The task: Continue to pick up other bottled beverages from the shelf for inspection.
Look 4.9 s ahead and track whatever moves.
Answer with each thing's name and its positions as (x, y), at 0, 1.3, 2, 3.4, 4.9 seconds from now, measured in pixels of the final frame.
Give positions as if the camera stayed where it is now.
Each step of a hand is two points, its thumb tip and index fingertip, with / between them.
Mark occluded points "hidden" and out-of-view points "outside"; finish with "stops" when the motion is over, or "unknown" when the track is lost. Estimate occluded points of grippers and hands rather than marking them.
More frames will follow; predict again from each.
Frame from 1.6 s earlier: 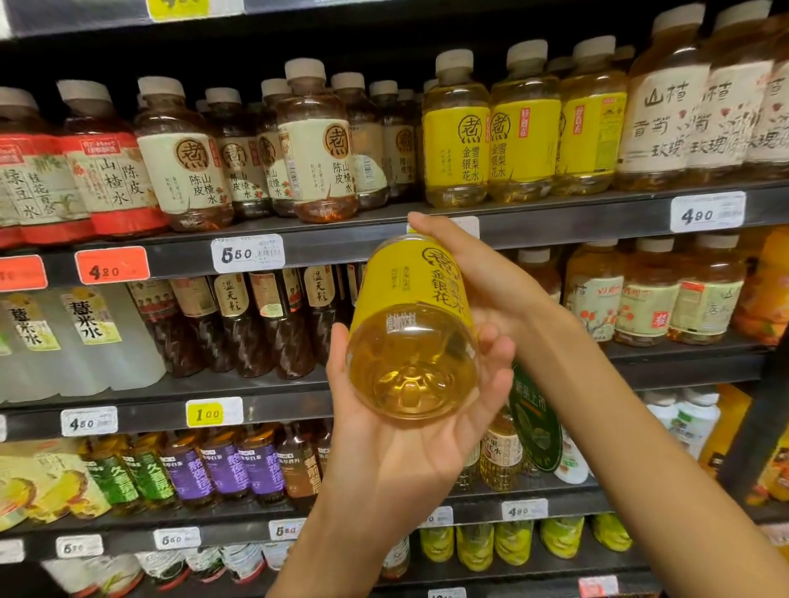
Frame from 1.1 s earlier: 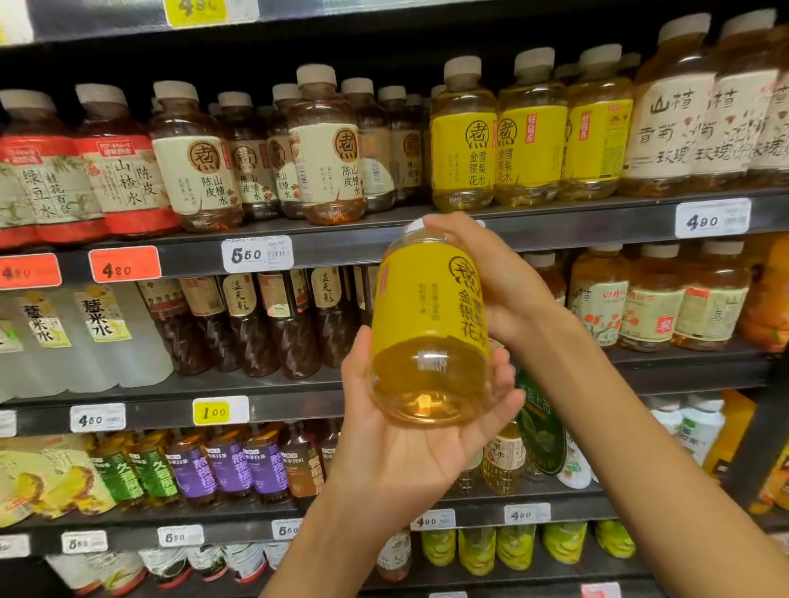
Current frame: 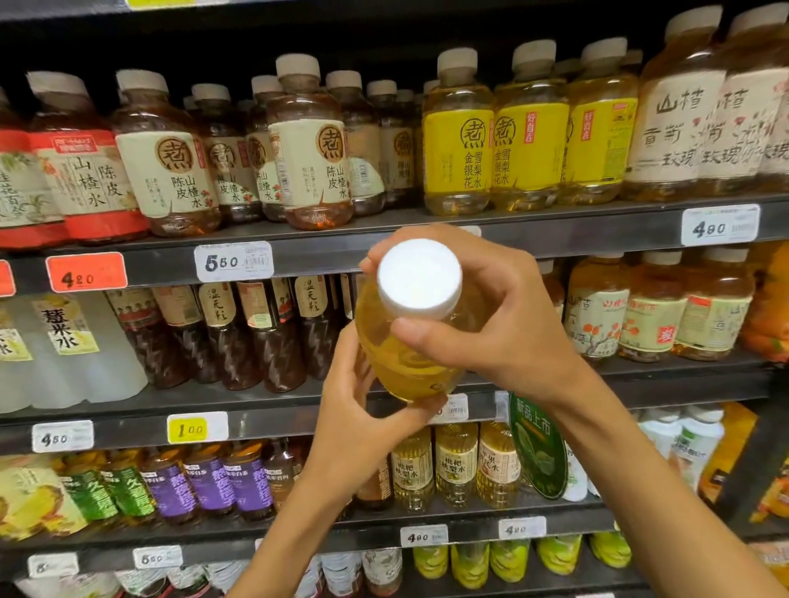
yellow-label drink bottle with white cap: (417, 323) (435, 329) (433, 341) (428, 333) (405, 352)
left hand: (442, 392)/(397, 305) (456, 400)/(424, 332) (452, 395)/(448, 356) (406, 354)/(479, 346) (428, 360)/(372, 287)
right hand: (390, 310)/(375, 242) (431, 207)/(391, 218) (417, 204)/(376, 232) (401, 224)/(377, 250) (375, 407)/(383, 296)

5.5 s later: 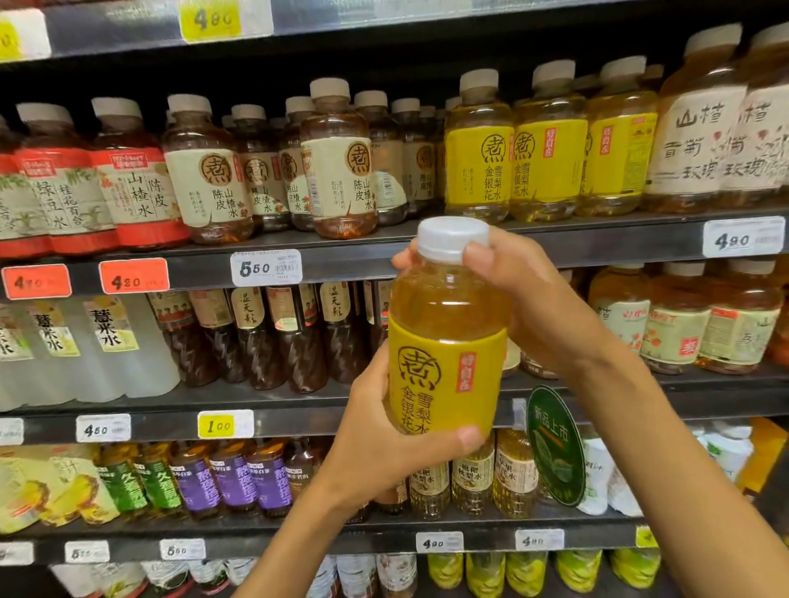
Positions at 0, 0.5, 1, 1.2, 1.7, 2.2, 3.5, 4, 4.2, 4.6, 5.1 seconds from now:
yellow-label drink bottle with white cap: (446, 343) (443, 330) (450, 343) (451, 331) (450, 342) (461, 339) (470, 304) (452, 316) (446, 329) (439, 342) (440, 365)
left hand: (478, 433)/(447, 344) (483, 412)/(447, 335) (441, 378)/(473, 350) (476, 401)/(456, 341) (434, 369)/(504, 360) (482, 393)/(488, 364) (448, 359)/(468, 333) (475, 411)/(440, 329) (477, 418)/(438, 318) (461, 432)/(433, 334) (465, 478)/(447, 377)
right hand: (447, 257)/(409, 243) (430, 231)/(414, 254) (448, 208)/(411, 236) (443, 199)/(424, 226) (448, 212)/(407, 227) (441, 211)/(422, 229) (470, 210)/(449, 207) (461, 240)/(429, 202) (436, 307)/(415, 236) (414, 344)/(399, 264) (397, 281)/(376, 272)

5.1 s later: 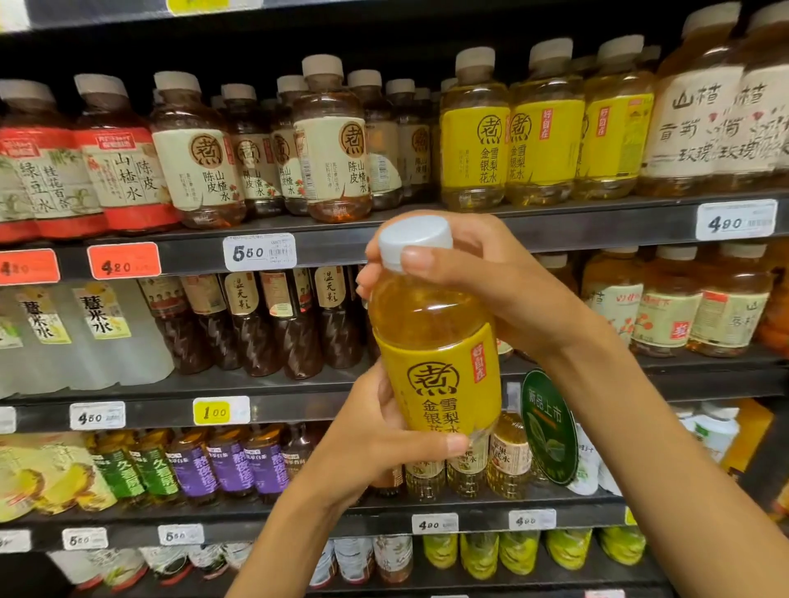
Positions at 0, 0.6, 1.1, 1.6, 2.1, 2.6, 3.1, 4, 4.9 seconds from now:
yellow-label drink bottle with white cap: (436, 345) (439, 317) (437, 305) (432, 251) (420, 142) (414, 137) stops
yellow-label drink bottle with white cap: (475, 133) (475, 133) (475, 133) (475, 133) (475, 133) (475, 133) (475, 133) (475, 133) (493, 234)
left hand: (461, 456)/(443, 359) (473, 398)/(450, 334) (429, 352)/(430, 314) (441, 311)/(439, 279) (431, 190)/(399, 143) (422, 183)/(395, 143) (427, 195)/(378, 138) (452, 200)/(427, 160) (515, 333)/(504, 261)
right hand: (394, 259)/(372, 251) (419, 194)/(387, 216) (415, 189)/(399, 210) (426, 149)/(405, 159) (419, 48)/(412, 40) (408, 53)/(415, 33) (407, 93)/(424, 75) (450, 104)/(505, 92) (506, 105)/(453, 131)

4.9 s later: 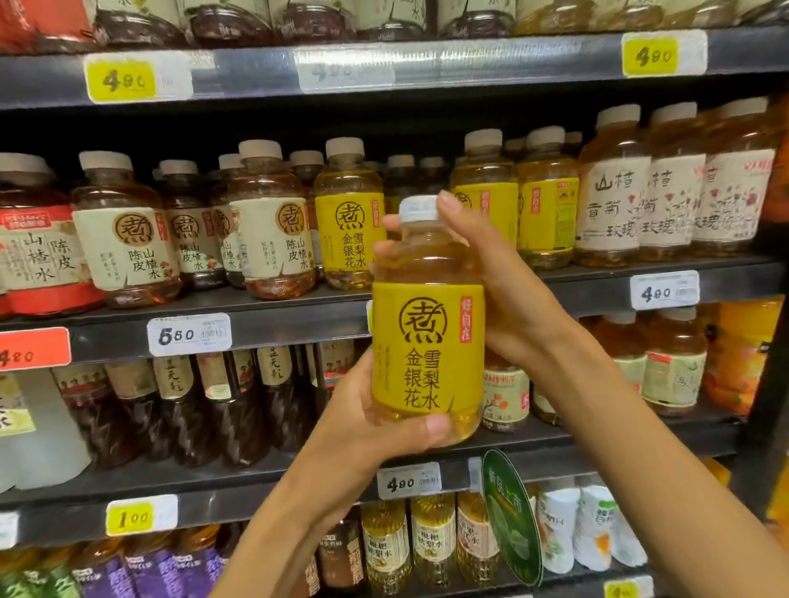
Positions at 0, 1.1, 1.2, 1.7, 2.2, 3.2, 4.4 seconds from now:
yellow-label drink bottle with white cap: (427, 328) (423, 408) (415, 400) (409, 396) (419, 414) (392, 406) (401, 432)
left hand: (455, 438)/(444, 351) (447, 500)/(433, 400) (461, 502)/(428, 389) (388, 418)/(451, 388) (390, 430)/(460, 407) (439, 488)/(378, 396) (428, 551)/(410, 442)
right hand: (431, 202)/(383, 223) (407, 275)/(376, 265) (396, 270)/(378, 264) (405, 267)/(358, 290) (386, 304)/(360, 330) (381, 328)/(366, 290) (378, 340)/(351, 325)

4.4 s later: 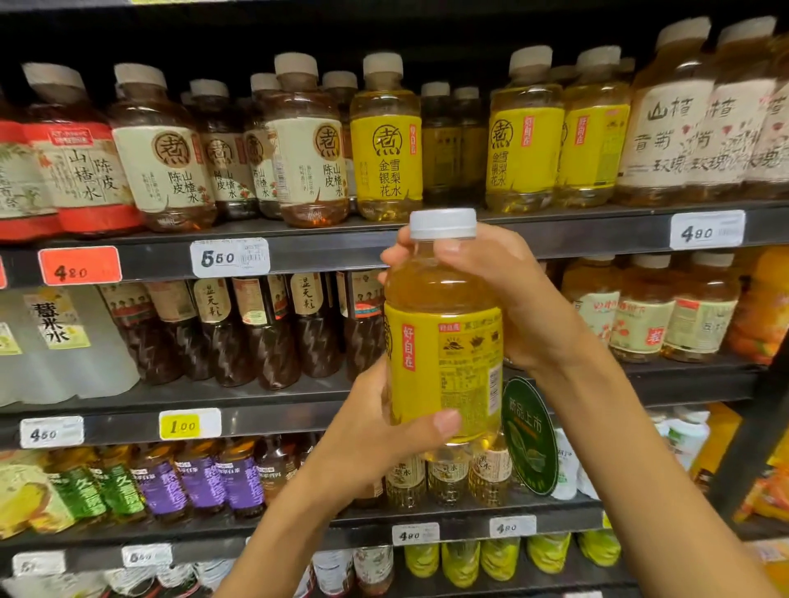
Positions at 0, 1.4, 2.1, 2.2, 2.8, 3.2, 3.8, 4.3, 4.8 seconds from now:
yellow-label drink bottle with white cap: (444, 338) (433, 337) (449, 351) (447, 349) (467, 316) (463, 311) (442, 329) (425, 333) (448, 344)
left hand: (468, 435)/(447, 353) (415, 328)/(467, 332) (426, 324)/(495, 330) (424, 320)/(494, 328) (477, 372)/(463, 336) (490, 404)/(463, 342) (485, 402)/(431, 308) (450, 360)/(377, 279) (478, 437)/(458, 344)
right hand: (426, 249)/(398, 237) (436, 197)/(395, 234) (432, 261)/(410, 268) (435, 266)/(416, 272) (484, 181)/(454, 195) (483, 183)/(439, 200) (403, 316)/(411, 243) (413, 367)/(409, 288) (437, 294)/(404, 262)

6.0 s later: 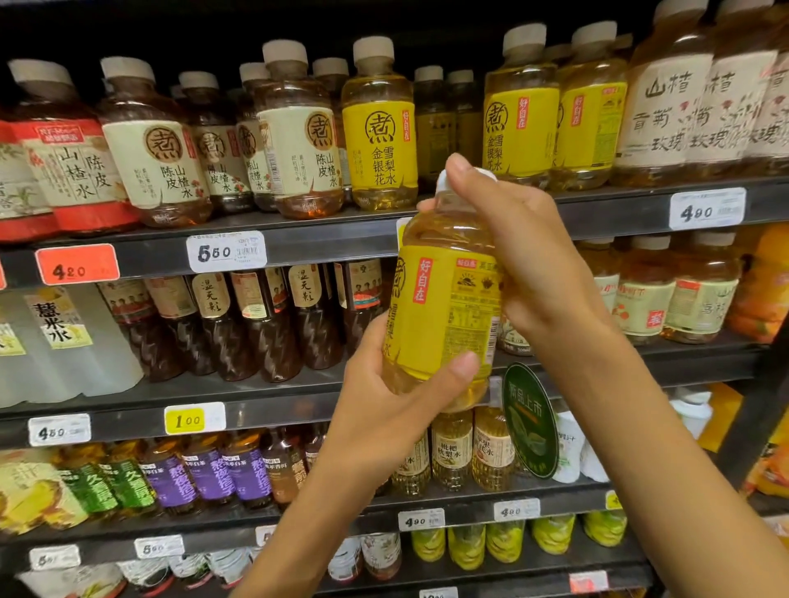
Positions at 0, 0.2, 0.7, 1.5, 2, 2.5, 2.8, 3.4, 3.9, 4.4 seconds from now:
yellow-label drink bottle with white cap: (446, 296) (439, 299) (451, 288) (435, 297) (448, 313) (431, 311) (428, 317) (437, 309) (447, 308) (448, 338)
left hand: (480, 370)/(452, 315) (464, 356)/(467, 320) (408, 299)/(450, 297) (389, 297)/(494, 325) (424, 320)/(495, 322) (474, 421)/(438, 335) (455, 385)/(390, 281) (473, 412)/(438, 329) (495, 404)/(450, 318) (453, 396)/(465, 352)
right hand: (444, 167)/(422, 195) (442, 164)/(413, 203) (442, 166)/(422, 179) (420, 186)/(403, 205) (433, 211)/(413, 229) (395, 246)/(402, 164) (408, 359)/(400, 239) (447, 269)/(413, 213) (412, 220)/(413, 200) (428, 201)/(403, 224)

